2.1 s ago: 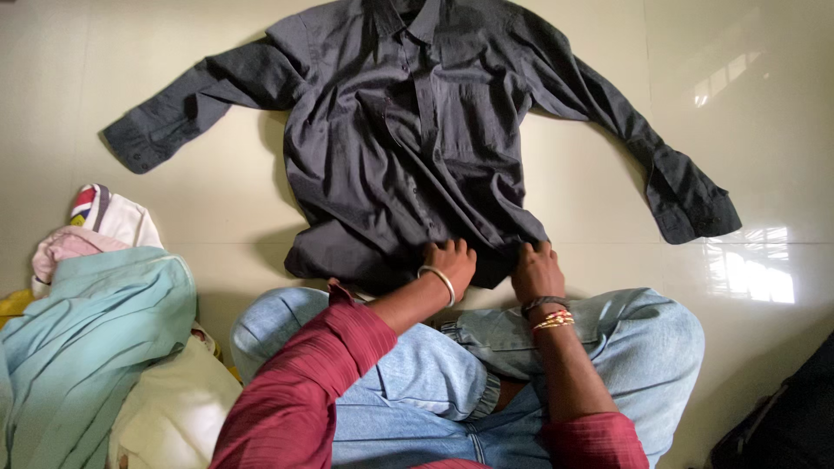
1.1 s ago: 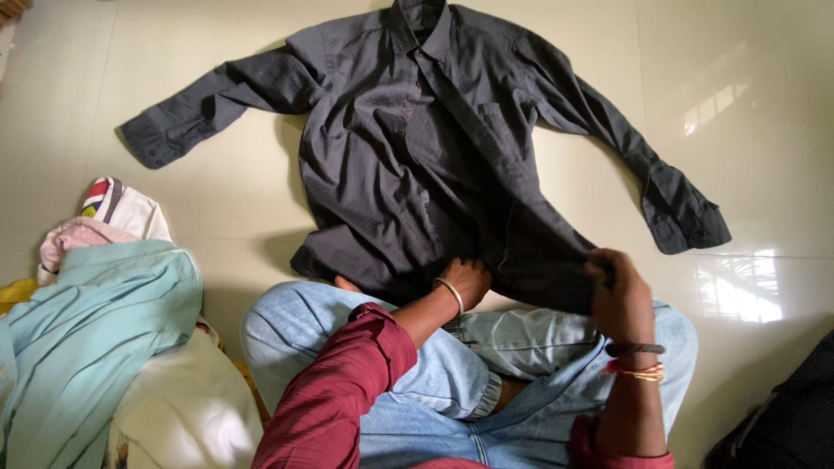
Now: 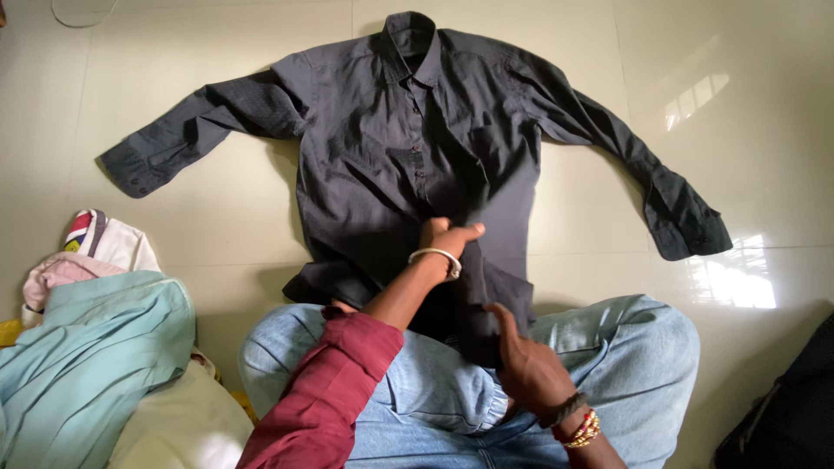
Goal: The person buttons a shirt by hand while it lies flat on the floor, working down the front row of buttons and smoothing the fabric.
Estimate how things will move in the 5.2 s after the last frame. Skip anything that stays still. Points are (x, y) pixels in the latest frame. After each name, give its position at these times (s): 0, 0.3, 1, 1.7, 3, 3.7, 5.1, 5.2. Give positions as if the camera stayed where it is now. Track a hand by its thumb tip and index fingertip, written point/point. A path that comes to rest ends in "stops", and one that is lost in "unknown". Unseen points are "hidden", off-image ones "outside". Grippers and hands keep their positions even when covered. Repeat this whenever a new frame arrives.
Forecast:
dark grey button-up shirt: (420, 176) (427, 174) (422, 172) (422, 172) (458, 213) (452, 219) (449, 213) (449, 213)
left hand: (480, 226)/(462, 233) (451, 226)/(439, 228) (432, 246)/(424, 218) (418, 273)/(409, 262) (445, 325)/(452, 316) (445, 299)/(449, 283) (470, 207)/(460, 218) (464, 204)/(451, 206)
right hand: (505, 357)/(494, 304) (508, 356)/(501, 337) (519, 333)/(525, 322) (490, 321)/(510, 294) (492, 309)/(492, 297) (471, 299)/(483, 281) (468, 240)/(486, 224) (470, 241)/(489, 224)

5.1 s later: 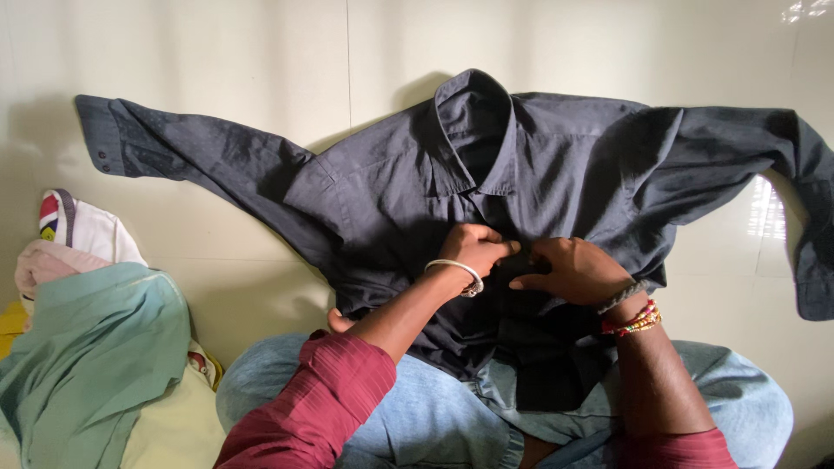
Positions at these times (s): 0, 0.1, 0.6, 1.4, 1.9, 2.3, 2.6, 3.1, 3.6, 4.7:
left hand: (519, 245)/(506, 253) (513, 244)/(497, 242) (470, 244)/(462, 237) (483, 200)/(482, 191) (462, 193)/(485, 170) (461, 211)/(484, 171) (475, 234)/(491, 220) (514, 220)/(497, 228) (485, 208)/(482, 157) (476, 271)/(483, 261)
right hand: (514, 288)/(537, 263) (516, 291)/(540, 264) (484, 256)/(508, 242) (489, 258)/(500, 245) (480, 279)/(476, 264) (495, 268)/(507, 253) (509, 267)/(539, 250) (521, 262)/(538, 261) (515, 277)/(516, 264) (505, 274)/(522, 274)

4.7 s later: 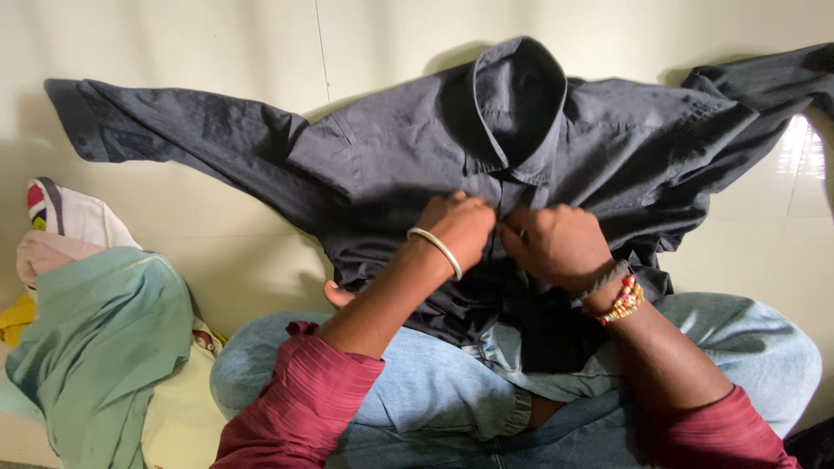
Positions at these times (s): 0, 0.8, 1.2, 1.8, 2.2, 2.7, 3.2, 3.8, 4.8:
left hand: (473, 235)/(480, 224) (485, 211)/(502, 189) (486, 209)/(490, 206) (493, 205)/(501, 197) (501, 209)/(504, 201) (494, 206)/(501, 197) (492, 204)/(493, 187) (488, 204)/(481, 194) (487, 202)/(474, 198)
right hand: (502, 236)/(521, 234) (526, 208)/(519, 202) (517, 207)/(515, 203) (513, 206)/(514, 185) (519, 197)/(511, 173) (515, 203)/(508, 173) (522, 206)/(511, 181) (522, 207)/(515, 188) (525, 203)/(518, 192)

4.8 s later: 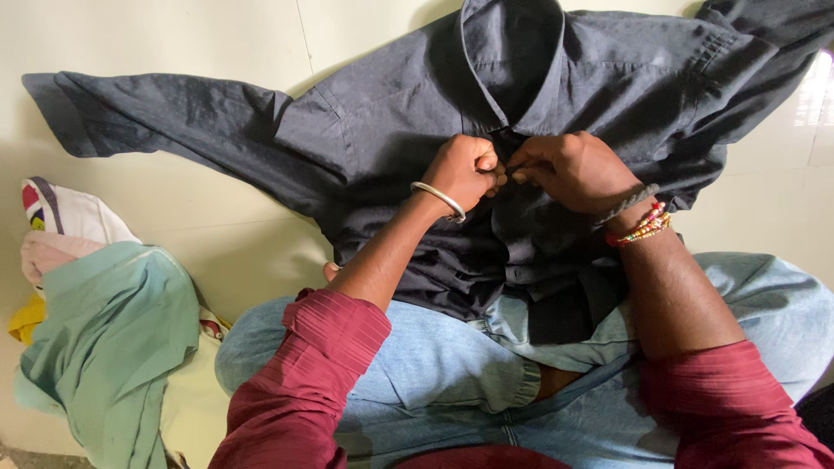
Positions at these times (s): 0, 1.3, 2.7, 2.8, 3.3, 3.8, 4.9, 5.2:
dark grey button-up shirt: (506, 177) (509, 175) (499, 184) (500, 186) (500, 179) (499, 171) (477, 149) (476, 151)
left hand: (486, 174)/(472, 171) (493, 175)/(474, 172) (499, 174)/(492, 163) (496, 171)/(490, 163) (495, 168)/(492, 160) (478, 146)/(489, 98) (464, 127)/(464, 66) (470, 133)/(480, 113)
right hand: (525, 172)/(517, 162) (517, 169)/(518, 158) (512, 168)/(508, 152) (511, 173)/(506, 152) (501, 176)/(506, 154) (495, 173)/(503, 126) (472, 210)/(480, 151) (489, 182)/(507, 111)

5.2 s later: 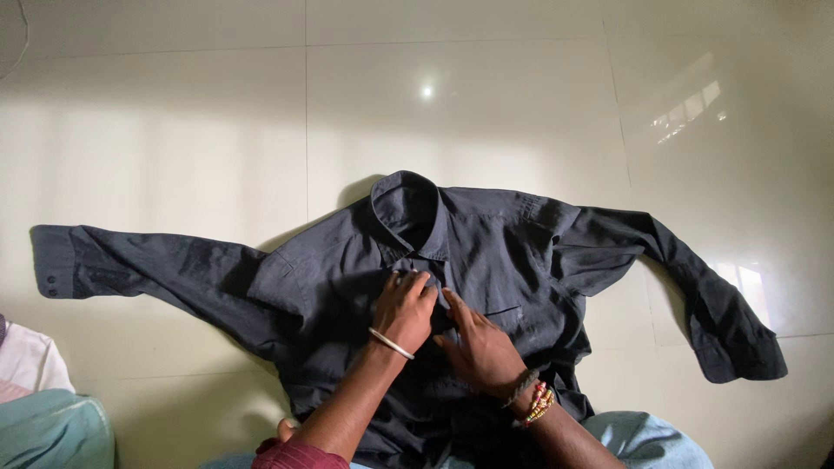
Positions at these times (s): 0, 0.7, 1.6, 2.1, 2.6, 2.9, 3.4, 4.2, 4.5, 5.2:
dark grey button-up shirt: (427, 315) (434, 314) (430, 290) (438, 297) (431, 285) (429, 283) (425, 291) (428, 289) (438, 292) (441, 306)
left hand: (423, 300)/(431, 284) (429, 329)/(437, 263) (432, 299)/(421, 230) (364, 361)/(351, 290) (343, 317)/(341, 231) (358, 351)/(363, 290) (418, 401)/(414, 352) (419, 359)/(424, 325) (421, 394)/(446, 374) (418, 392)/(448, 357)
right hand: (438, 342)/(451, 287) (429, 371)/(436, 310) (431, 389)/(439, 316) (444, 388)/(441, 325) (437, 387)/(436, 323) (443, 382)/(443, 319) (434, 422)/(445, 391) (448, 376)/(458, 325) (452, 349)/(480, 323) (454, 426)/(461, 407)

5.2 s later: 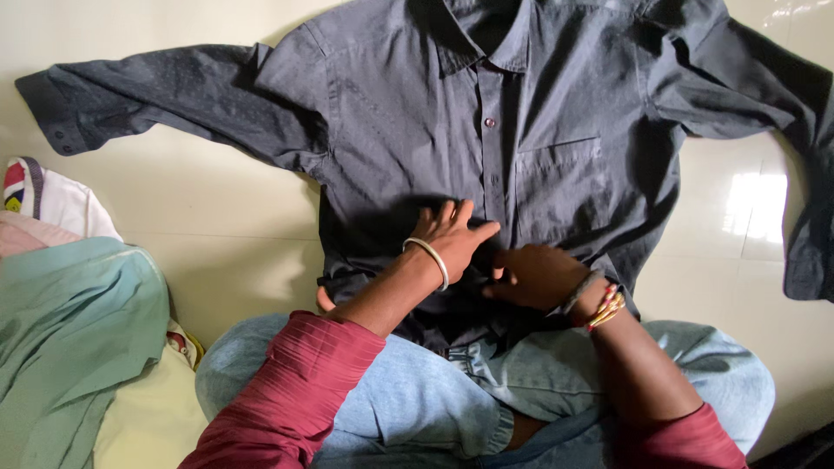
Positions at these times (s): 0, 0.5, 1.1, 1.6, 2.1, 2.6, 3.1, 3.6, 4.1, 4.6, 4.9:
dark grey button-up shirt: (493, 169) (492, 177) (492, 179) (488, 184) (487, 188) stops
left hand: (457, 257)/(493, 226) (480, 228)/(494, 198) (453, 233)/(487, 166) (446, 227)/(482, 196) (458, 228)/(468, 221) (445, 236)/(467, 228) (448, 240)/(468, 232) (477, 218)/(465, 209) (480, 221)/(480, 205) (478, 222)/(467, 221) (474, 221)/(468, 223)
right hand: (493, 292)/(501, 275) (489, 243)/(496, 172) (468, 280)/(484, 211) (471, 234)/(500, 221) (493, 225)/(499, 213) (492, 229)/(490, 213) (491, 236)/(490, 217) (473, 259)/(478, 230) (493, 225)/(501, 220) (490, 222)/(511, 222) (489, 221)/(512, 223)

